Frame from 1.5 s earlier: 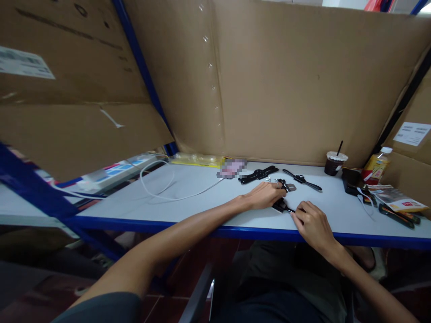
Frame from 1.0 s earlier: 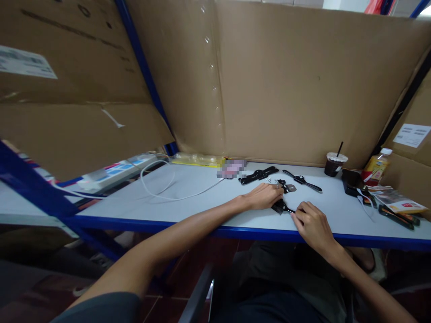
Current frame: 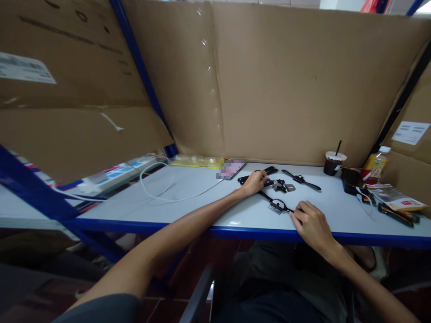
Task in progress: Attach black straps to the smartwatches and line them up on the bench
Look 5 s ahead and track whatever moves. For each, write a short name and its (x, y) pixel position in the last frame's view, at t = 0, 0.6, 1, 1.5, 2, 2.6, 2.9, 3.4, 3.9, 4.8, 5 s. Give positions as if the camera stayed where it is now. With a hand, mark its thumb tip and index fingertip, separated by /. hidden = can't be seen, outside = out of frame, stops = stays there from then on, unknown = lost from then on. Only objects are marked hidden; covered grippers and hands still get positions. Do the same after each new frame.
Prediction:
black smartwatch with strap and open case: (278, 205) (278, 205) (279, 205) (280, 200) (286, 194) (293, 184) (297, 184) stops
black smartwatch with strap: (299, 179) (299, 179) (299, 179) (299, 179) (311, 188) (327, 210) (308, 210) (288, 205) stops
left hand: (268, 177)/(267, 182) (272, 176)/(275, 173) (282, 191)/(288, 184) (285, 208)/(294, 194) (285, 203)/(291, 190) (294, 188)/(297, 181) (301, 186)/(305, 181) (294, 194)/(287, 195) (289, 201)/(275, 204) stops
right hand: (293, 212)/(294, 219) (294, 212)/(294, 219) (301, 201)/(300, 204) (318, 200)/(315, 193) (323, 200)/(323, 199) (353, 222)/(339, 214) (330, 219)/(319, 211) (301, 212)/(296, 206) (296, 211)/(300, 208) stops

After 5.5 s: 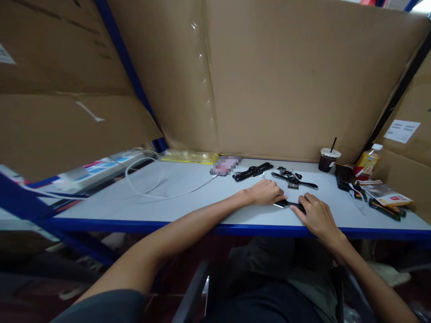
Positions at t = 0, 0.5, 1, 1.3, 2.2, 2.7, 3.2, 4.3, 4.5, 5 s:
left hand: (286, 198)/(275, 201) (285, 197)/(276, 199) (285, 197)/(276, 199) (285, 195)/(276, 199) (282, 193)/(280, 192) (282, 192)/(279, 192) (283, 194)/(280, 193) (280, 193)/(277, 195) (279, 193)/(279, 192) (280, 199)/(277, 197)
right hand: (294, 206)/(299, 204) (295, 205)/(300, 204) (295, 205)/(299, 204) (295, 205)/(299, 205) (301, 198)/(306, 179) (296, 201)/(301, 204) (302, 200)/(302, 194) (307, 203)/(305, 187) (307, 202)/(305, 188) (298, 198)/(312, 178)

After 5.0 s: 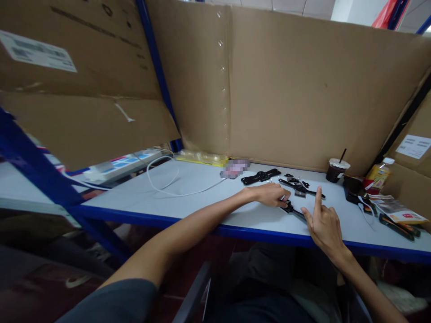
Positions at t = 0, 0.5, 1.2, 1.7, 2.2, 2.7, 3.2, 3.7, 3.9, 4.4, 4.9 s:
right hand: (304, 207)/(320, 187) (298, 212)/(303, 215) stops

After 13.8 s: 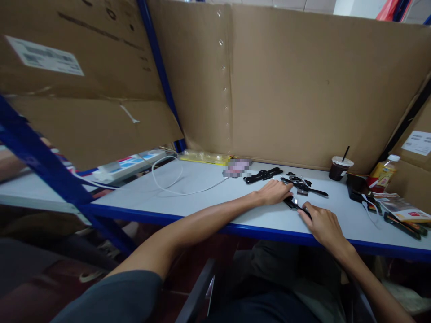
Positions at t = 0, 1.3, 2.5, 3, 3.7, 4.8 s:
small square watch module: hidden hidden (275, 179) (275, 186) (276, 187) (277, 190)
left hand: (291, 194)/(288, 191) (292, 194)/(286, 195) (280, 172)/(273, 178) (277, 178)/(272, 183) stops
right hand: (301, 211)/(305, 212) (300, 212)/(304, 213) (298, 213)/(295, 211) stops

